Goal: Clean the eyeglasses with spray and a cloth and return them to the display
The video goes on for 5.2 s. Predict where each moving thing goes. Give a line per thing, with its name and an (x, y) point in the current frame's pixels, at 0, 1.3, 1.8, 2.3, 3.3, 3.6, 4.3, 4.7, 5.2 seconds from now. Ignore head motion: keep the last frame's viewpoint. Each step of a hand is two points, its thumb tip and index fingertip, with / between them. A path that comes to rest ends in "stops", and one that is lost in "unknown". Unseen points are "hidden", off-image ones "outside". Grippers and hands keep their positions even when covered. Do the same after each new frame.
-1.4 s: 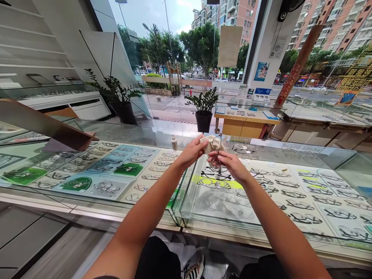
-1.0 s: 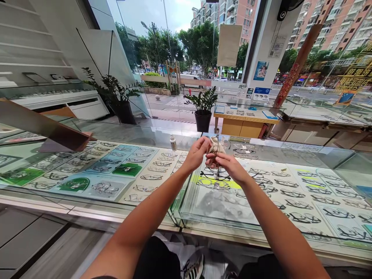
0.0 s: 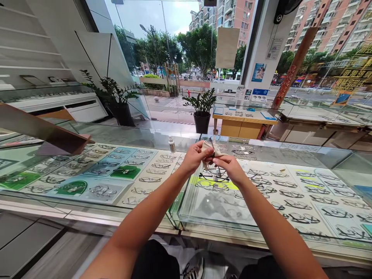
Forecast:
thin-framed eyeglasses: (214, 150) (213, 152) (220, 147) (225, 145) (221, 146) (221, 147) (234, 139) (229, 143) (218, 153)
beige cleaning cloth: (208, 152) (206, 157) (210, 153) (219, 166) (215, 163) (212, 169) (180, 156) (188, 159) (174, 162)
left hand: (215, 149)/(210, 150) (215, 151)/(209, 153) (204, 139)/(210, 144) (218, 154)/(220, 164) (223, 157)/(224, 152) (218, 152)/(223, 155) (182, 129)/(189, 136) (191, 147)/(189, 145) (219, 160)/(216, 140)
right hand: (211, 160)/(207, 162) (212, 162)/(209, 165) (225, 153)/(219, 156) (229, 147)/(223, 150) (221, 151)/(215, 153) (223, 150)/(218, 151) (237, 142)/(231, 143) (235, 144)/(230, 148) (224, 156)/(223, 163)

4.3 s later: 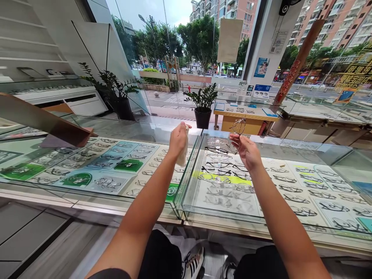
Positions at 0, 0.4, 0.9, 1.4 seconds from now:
thin-framed eyeglasses: (237, 133) (232, 136) (221, 147) (221, 145)
beige cleaning cloth: (183, 150) (190, 153) (178, 154) (178, 154)
left hand: (185, 122)/(192, 130) (193, 142)/(191, 139) (222, 154)/(219, 134) (222, 152)/(216, 136)
right hand: (240, 136)/(234, 137) (238, 137)/(232, 141) (227, 149)/(226, 156) (230, 146)/(229, 146)

